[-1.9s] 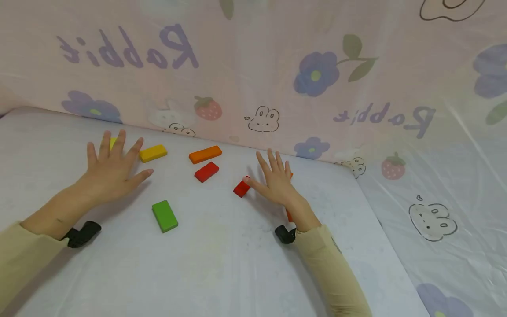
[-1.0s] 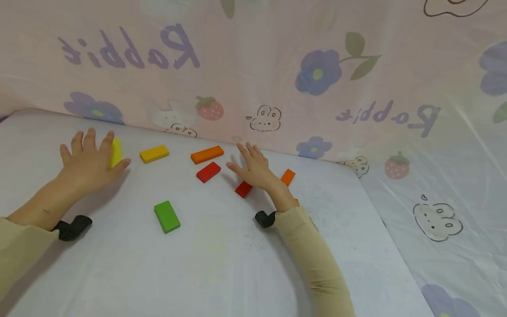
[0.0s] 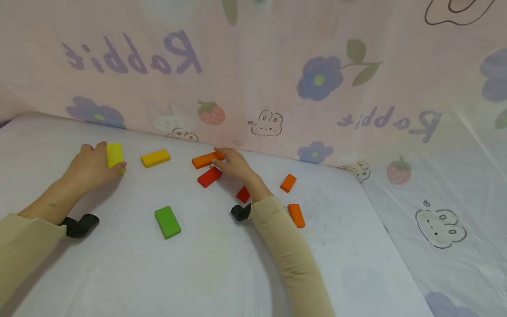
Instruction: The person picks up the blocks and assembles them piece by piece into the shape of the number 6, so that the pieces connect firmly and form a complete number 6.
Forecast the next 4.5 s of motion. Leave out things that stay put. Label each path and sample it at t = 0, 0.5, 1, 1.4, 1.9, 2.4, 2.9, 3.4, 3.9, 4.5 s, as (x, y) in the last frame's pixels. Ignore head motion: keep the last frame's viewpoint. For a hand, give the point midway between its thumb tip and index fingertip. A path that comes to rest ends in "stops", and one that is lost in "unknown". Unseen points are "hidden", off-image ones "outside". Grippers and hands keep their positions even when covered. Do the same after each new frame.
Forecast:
long bright yellow block: (116, 158) (116, 158) (119, 157) (119, 157) (121, 155) (140, 156) (160, 166) (175, 173) (183, 176) (187, 177)
left hand: (111, 154) (112, 161) (115, 168) (113, 161) (117, 160) (139, 161) (158, 171) (174, 178) (181, 181) (185, 181)

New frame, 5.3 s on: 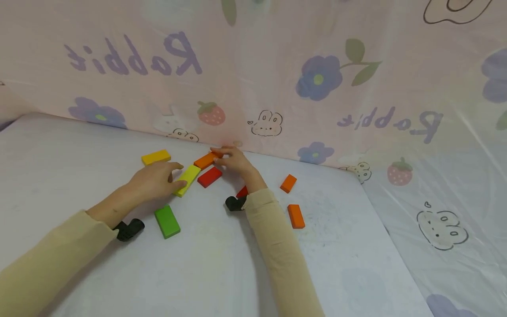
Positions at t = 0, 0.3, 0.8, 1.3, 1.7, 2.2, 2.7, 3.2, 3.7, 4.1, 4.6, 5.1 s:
red block: (210, 177) (210, 177) (210, 177) (210, 176) (210, 181) (210, 188) (207, 191) (203, 192) stops
right hand: (214, 154) (215, 153) (219, 163) (214, 173) (215, 179) (215, 186) (213, 191) (209, 192) (214, 186) (230, 186) (241, 187) (247, 194)

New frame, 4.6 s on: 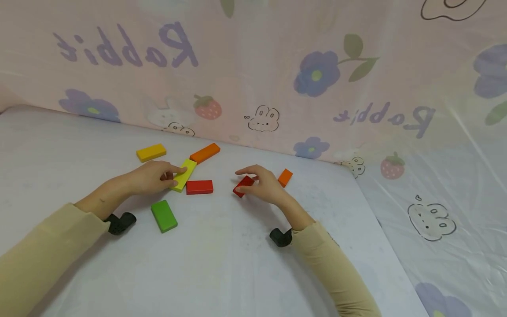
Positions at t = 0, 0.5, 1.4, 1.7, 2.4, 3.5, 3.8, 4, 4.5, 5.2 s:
red block: (243, 186) (243, 187) (237, 189) (232, 189) (227, 189) stops
right hand: (238, 182) (244, 189) (238, 192) (234, 192) (228, 192) (242, 189) (250, 189) (255, 190) (268, 189) (281, 188)

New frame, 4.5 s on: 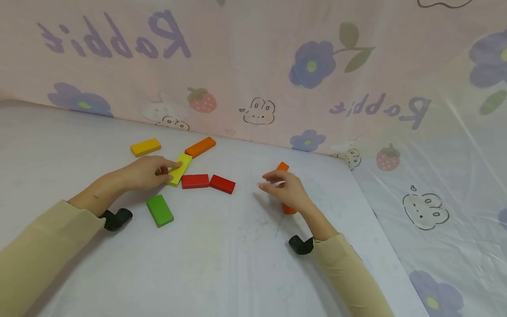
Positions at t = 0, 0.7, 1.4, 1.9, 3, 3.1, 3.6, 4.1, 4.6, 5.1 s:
short orange block: (282, 170) (282, 170) (280, 171) (281, 171) (279, 172) (278, 172) (270, 177) (262, 181) (258, 185) (254, 190)
right hand: (264, 183) (277, 182) (281, 171) (287, 165) (282, 170) (281, 170) (273, 175) (264, 181) (259, 184) (253, 191)

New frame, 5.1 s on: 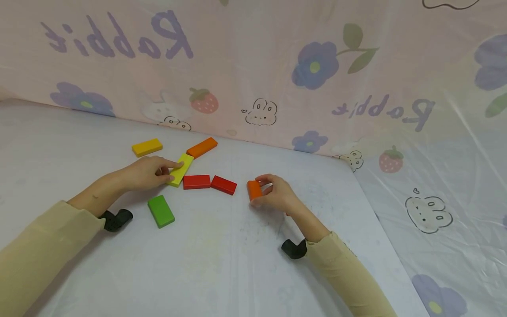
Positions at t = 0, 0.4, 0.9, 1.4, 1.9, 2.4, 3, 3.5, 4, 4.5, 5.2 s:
short orange block: (255, 191) (250, 195) (247, 197) (245, 198) stops
right hand: (255, 192) (250, 196) (245, 199) (244, 200) (242, 202) (243, 202) (257, 195) (275, 195) (284, 201) (291, 204) (287, 207)

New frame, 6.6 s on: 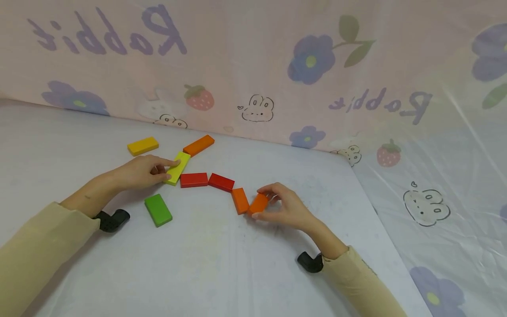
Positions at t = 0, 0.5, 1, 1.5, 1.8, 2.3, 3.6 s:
short orange block: (258, 205) (246, 209) (236, 214) (228, 220) (227, 223) stops
right hand: (258, 207) (246, 210) (236, 217) (227, 223) (225, 226) (236, 208) (242, 206)

